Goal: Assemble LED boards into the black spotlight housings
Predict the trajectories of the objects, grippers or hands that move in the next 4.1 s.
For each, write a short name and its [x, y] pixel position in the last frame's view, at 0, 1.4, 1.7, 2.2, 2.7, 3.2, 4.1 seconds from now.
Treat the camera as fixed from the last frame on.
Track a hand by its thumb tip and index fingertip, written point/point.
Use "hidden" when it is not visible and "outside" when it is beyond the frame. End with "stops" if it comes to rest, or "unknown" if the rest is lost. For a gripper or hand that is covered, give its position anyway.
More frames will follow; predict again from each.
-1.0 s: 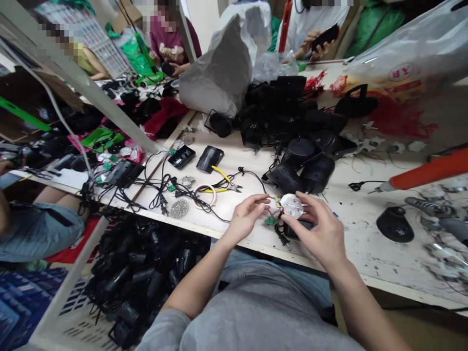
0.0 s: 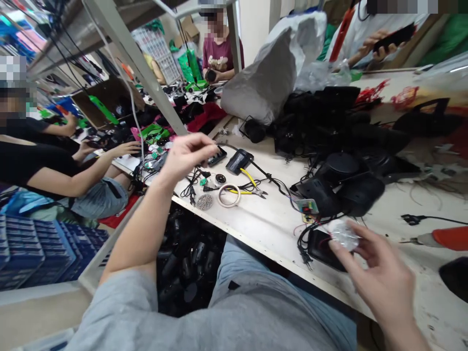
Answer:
black-and-white LED disc with wired green circuit board: [220, 179] [220, 179] [220, 179] [220, 179] [219, 177] [204, 173] [358, 250]
left hand: [222, 149]/[216, 153] [132, 157]/[128, 160] [133, 175]/[129, 174] [185, 164]/[190, 162] [198, 172]/[200, 173] [202, 161]/[198, 164] [300, 259]/[297, 261]

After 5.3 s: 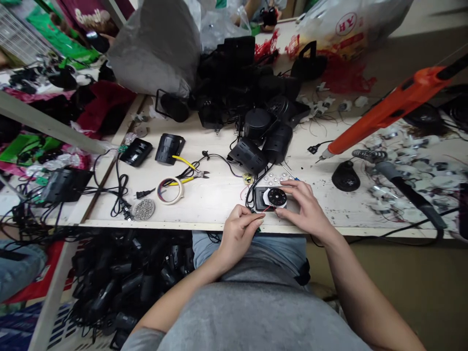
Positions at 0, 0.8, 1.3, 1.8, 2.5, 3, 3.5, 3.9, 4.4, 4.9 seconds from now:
grey and black soldering iron: [409, 190] [409, 190] [398, 224] [377, 281] [401, 235] [389, 229] [397, 238] [355, 284] [337, 285] [326, 273]
left hand: [262, 219]/[267, 215] [273, 223]/[271, 223] [270, 218]/[267, 220] [268, 216]/[268, 220] [266, 215]/[265, 218] [266, 211]/[263, 215] [262, 207]/[262, 212] [266, 212]/[267, 215] stops

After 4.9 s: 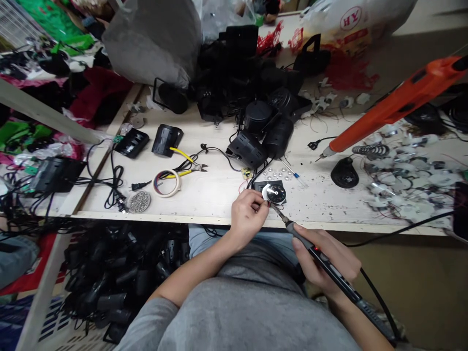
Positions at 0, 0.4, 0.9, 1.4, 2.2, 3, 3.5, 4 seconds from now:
grey and black soldering iron: [325, 263] [319, 259] [317, 258] [317, 259] [328, 267] outside [395, 165] [395, 165]
left hand: [264, 203]/[265, 207] [263, 204]/[265, 207] [264, 204]/[266, 207] [264, 203]/[265, 207] [264, 203]/[265, 207] [264, 200]/[265, 205] [243, 199]/[244, 202] [223, 233]/[223, 236]
right hand: [297, 235]/[293, 228] [296, 234]/[292, 228] [293, 234]/[291, 226] [292, 234]/[290, 226] [302, 245]/[301, 234] [438, 169]/[445, 161] [332, 188]/[335, 187] [275, 200]/[273, 183]

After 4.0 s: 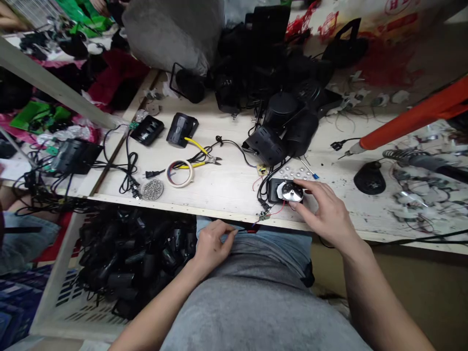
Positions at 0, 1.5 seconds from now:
left hand: [234, 228]/[234, 231] [209, 205]/[208, 214]

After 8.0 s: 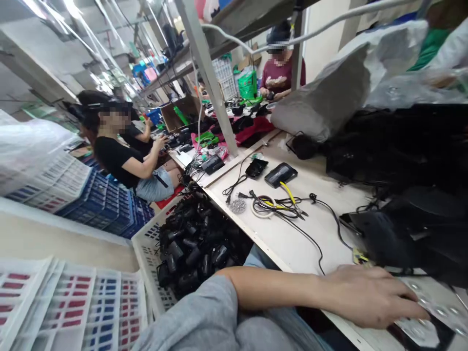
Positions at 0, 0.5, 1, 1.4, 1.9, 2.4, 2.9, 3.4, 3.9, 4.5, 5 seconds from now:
white LED disc with wired green circuit board: [418, 330] [415, 321] [411, 311] [406, 310] [406, 311] [406, 310] [406, 310] [407, 311] [407, 311] [412, 312] [407, 311]

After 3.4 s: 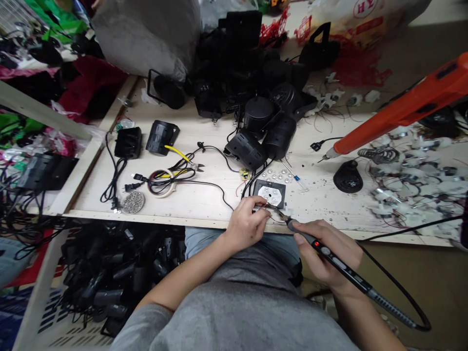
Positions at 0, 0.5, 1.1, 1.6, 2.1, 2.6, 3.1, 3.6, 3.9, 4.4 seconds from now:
grey and black soldering iron: [326, 252] [329, 254] [316, 243] [340, 247] [373, 227] [365, 224] [374, 216] [365, 230] [366, 233] [320, 264]
small round motor with thin wires: hidden hidden hidden hidden hidden hidden hidden hidden [251, 173] [236, 194]
left hand: [266, 214]/[270, 215] [265, 214]/[269, 216] [269, 219]/[273, 219] [268, 221]/[273, 224] [288, 142]/[291, 145] [330, 88]/[331, 87] unknown
right hand: [298, 233]/[293, 228] [301, 234]/[294, 230] [299, 226]/[295, 215] [328, 222]/[328, 216] [362, 206]/[378, 198] [346, 207]/[363, 198] [346, 207]/[373, 197] [349, 209]/[365, 201] [348, 209]/[361, 208] [302, 230]/[304, 236]

